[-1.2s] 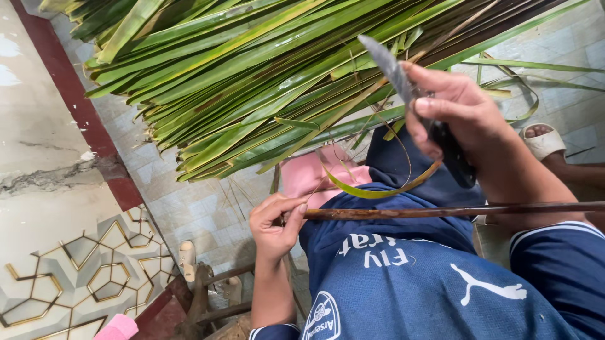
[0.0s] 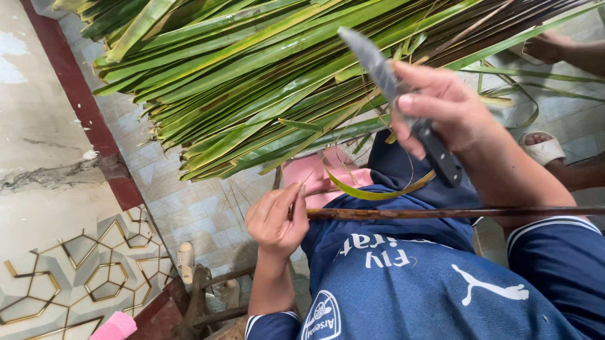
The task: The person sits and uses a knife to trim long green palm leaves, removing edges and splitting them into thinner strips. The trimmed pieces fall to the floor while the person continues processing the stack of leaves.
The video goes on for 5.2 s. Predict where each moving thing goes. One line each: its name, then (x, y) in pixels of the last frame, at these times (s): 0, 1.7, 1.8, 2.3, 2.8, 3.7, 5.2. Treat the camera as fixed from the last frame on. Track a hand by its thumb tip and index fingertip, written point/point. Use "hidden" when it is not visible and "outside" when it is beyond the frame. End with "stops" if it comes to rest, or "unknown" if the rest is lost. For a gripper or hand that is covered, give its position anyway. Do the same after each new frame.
black-handled knife: (402, 104) (398, 87) (438, 78) (416, 45) (411, 30) (394, 150) (387, 161)
brown palm leaf with thin yellow midrib: (348, 149) (231, 148) (248, 143) (341, 73) (353, 95) (369, 148) (360, 152)
right hand: (405, 102)/(389, 66) (359, 122)/(352, 112) (387, 105)/(384, 94) (449, 49)/(402, 45) (458, 28)/outside (385, 135)/(361, 126) (382, 156)/(364, 129)

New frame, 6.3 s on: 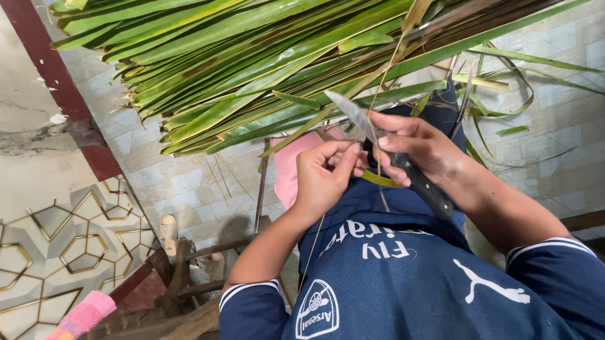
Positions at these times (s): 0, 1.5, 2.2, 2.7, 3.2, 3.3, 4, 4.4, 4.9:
black-handled knife: (386, 149) (387, 146) (423, 110) (453, 90) (542, 89) (463, 113) (406, 148) (401, 156) (415, 125)
brown palm leaf with thin yellow midrib: (369, 118) (370, 114) (385, 126) (386, 146) (358, 123) (365, 123) (379, 125) (391, 119) (385, 129)
left hand: (359, 148)/(364, 146) (360, 149)/(365, 141) (365, 174)/(371, 164) (358, 191)/(363, 191) (339, 177)/(343, 170) (354, 157)/(356, 150) (368, 149)/(375, 146) (371, 151)/(377, 149) (366, 163)/(375, 160)
right hand: (386, 140)/(368, 107) (383, 146)/(365, 110) (425, 111)/(404, 76) (453, 86)/(430, 53) (563, 54)/(531, 2) (472, 109)/(451, 109) (407, 145)/(384, 98) (403, 149)/(387, 115) (417, 119)/(408, 84)

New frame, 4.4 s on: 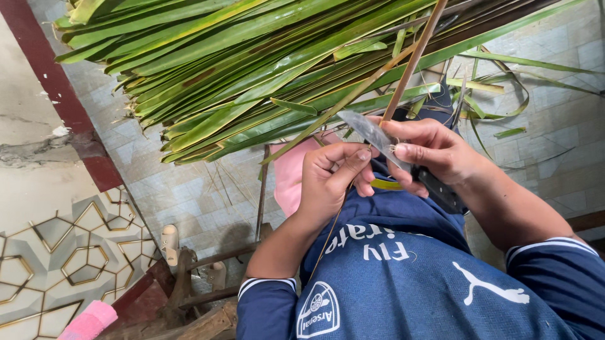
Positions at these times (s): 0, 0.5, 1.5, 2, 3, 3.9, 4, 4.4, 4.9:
black-handled knife: (397, 157) (410, 126) (435, 91) (501, 67) (397, 147) (386, 150) (390, 147) (410, 120) (422, 97)
brown palm leaf with thin yellow midrib: (386, 121) (380, 131) (379, 140) (369, 124) (390, 104) (378, 98) (385, 95) (386, 106) (382, 113)
left hand: (368, 152)/(374, 151) (363, 164)/(372, 162) (351, 188)/(361, 193) (340, 191)/(349, 196) (361, 152)/(370, 147) (360, 155)/(359, 149) (357, 155)/(360, 152) (351, 171)/(353, 162) (352, 168)/(357, 160)
right hand: (398, 149)/(382, 117) (411, 120)/(401, 86) (435, 83)/(414, 52) (506, 25)/(497, 13) (399, 139)/(380, 105) (386, 139)/(368, 109) (390, 134)/(374, 103) (409, 110)/(389, 81) (425, 86)/(402, 69)

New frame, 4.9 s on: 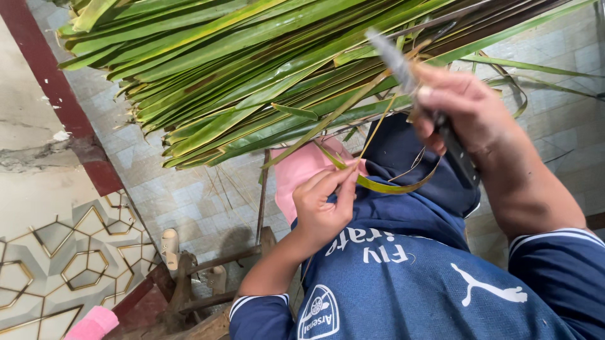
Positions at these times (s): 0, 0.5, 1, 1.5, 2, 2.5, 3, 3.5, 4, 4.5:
black-handled knife: (423, 102) (386, 161) (456, 81) (430, 72) (362, 122) (437, 90) (433, 90) (396, 52) (390, 144) (571, 58)
brown palm leaf with thin yellow midrib: (383, 118) (379, 97) (377, 104) (348, 102) (184, 137) (145, 196) hidden hidden hidden hidden
curved green and brown leaf strips: (388, 189) (388, 189) (388, 189) (388, 189) (388, 189) (388, 189) (388, 189) (388, 189) (376, 151) (553, 36)
left hand: (353, 172)/(359, 164) (351, 156)/(355, 162) (345, 168)/(349, 161) (323, 140)/(316, 113) (218, 141)/(224, 130) (161, 205)/(156, 205) (176, 153)/(156, 154) (347, 124)/(345, 111) (353, 154)/(353, 157) (264, 90)/(263, 83)
right hand: (426, 91)/(402, 75) (381, 150)/(360, 129) (443, 60)/(419, 48) (400, 82)/(410, 82) (341, 128)/(349, 125) (416, 88)/(417, 87) (413, 87)/(413, 87) (401, 70)/(396, 22) (387, 162)/(391, 149) (539, 80)/(552, 82)

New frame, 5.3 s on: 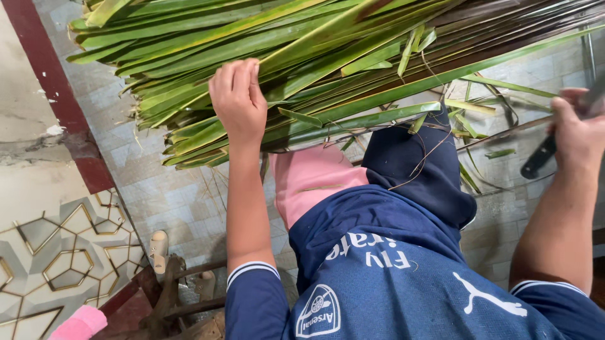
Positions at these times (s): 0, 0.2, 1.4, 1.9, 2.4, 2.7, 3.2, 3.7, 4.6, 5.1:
black-handled knife: (567, 127) (474, 92) (328, 65) (347, 78) (373, 130) (399, 110) (441, 98) (397, 129) (384, 142) (385, 144)
long green palm leaf: (307, 45) (317, 64) (200, 41) (258, 48) (266, 61) (290, 66) (275, 167) (306, 175) stops
left hand: (253, 67)/(258, 65) (286, 73)/(291, 66) (187, 92)/(181, 99) (249, 98)/(247, 111) (318, 103)/(328, 104) (351, 116)/(305, 80) (345, 116)/(334, 117) (362, 114)/(359, 104) (356, 135)/(353, 137) (348, 128)/(349, 128)
right hand: (555, 100)/(570, 91) (442, 103)/(443, 73) (303, 63)/(312, 54) (329, 71)/(328, 63) (343, 147)/(342, 135) (377, 134)/(375, 124) (438, 83)/(430, 73) (392, 122)/(371, 86) (377, 131)/(358, 103) (377, 132)/(357, 107)

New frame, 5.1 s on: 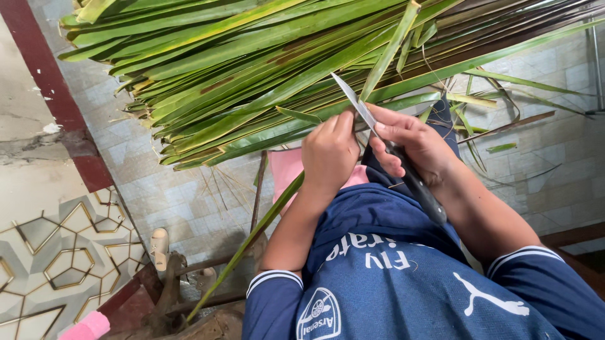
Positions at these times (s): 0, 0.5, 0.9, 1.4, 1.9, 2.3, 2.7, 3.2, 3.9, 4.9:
black-handled knife: (386, 142) (382, 135) (391, 140) (394, 144) (403, 136) (411, 133) (408, 135) (421, 125) (427, 127) (391, 152)
long green palm leaf: (307, 174) (319, 164) (324, 167) (321, 175) (318, 189) (316, 193) (321, 192) (322, 195) (302, 201) (315, 196)
left hand: (348, 125)/(349, 125) (356, 118)/(359, 118) (363, 119)/(366, 124) (362, 132)/(366, 134) (360, 146)/(362, 142) (359, 152)/(361, 147) (364, 154)/(375, 147) (359, 169)/(362, 151) (344, 153)/(340, 129) (359, 153)/(360, 131)
right hand: (378, 129)/(357, 103) (375, 130)/(366, 99) (385, 134)/(375, 100) (388, 137)/(377, 102) (396, 127)/(387, 93) (402, 123)/(390, 89) (401, 133)/(394, 99) (417, 122)/(404, 83) (429, 119)/(413, 127) (394, 141)/(385, 112)

